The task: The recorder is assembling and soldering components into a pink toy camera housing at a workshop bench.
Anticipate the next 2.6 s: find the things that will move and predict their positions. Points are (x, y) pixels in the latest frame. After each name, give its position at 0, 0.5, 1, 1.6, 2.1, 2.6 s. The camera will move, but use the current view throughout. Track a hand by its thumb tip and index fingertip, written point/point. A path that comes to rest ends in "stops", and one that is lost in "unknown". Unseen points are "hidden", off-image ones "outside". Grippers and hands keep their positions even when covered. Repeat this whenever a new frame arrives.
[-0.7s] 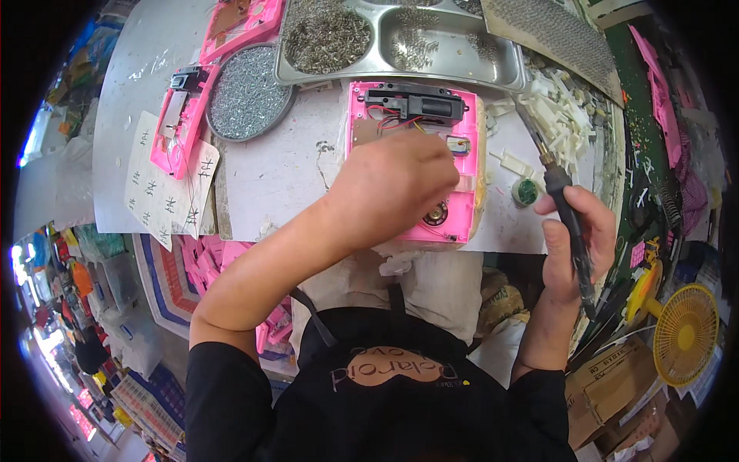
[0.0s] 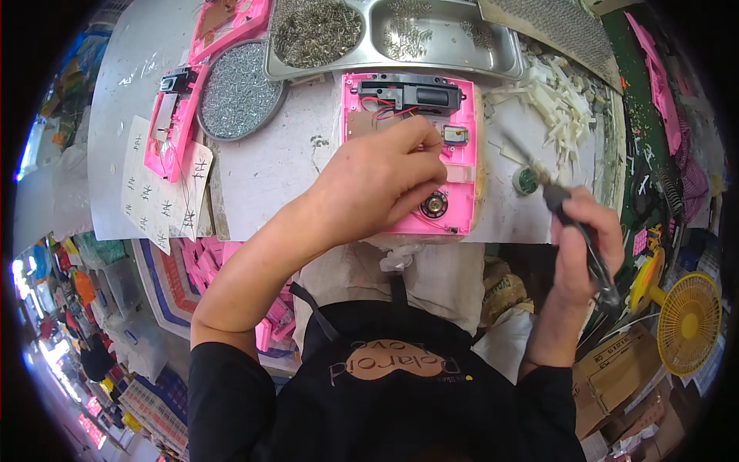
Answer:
black-handled soldering iron: (561, 204) (516, 240) (518, 238) (527, 239) (525, 242) (515, 242)
left hand: (429, 182)/(433, 174) (424, 189)/(433, 180) (423, 190)/(432, 181) (425, 191)/(431, 183) (419, 191)/(426, 184) (419, 196)/(428, 187)
right hand: (552, 232)/(563, 202) (517, 256)/(520, 230) (519, 252)/(521, 228) (531, 256)/(535, 230) (526, 260)/(533, 233) (516, 257)/(521, 232)

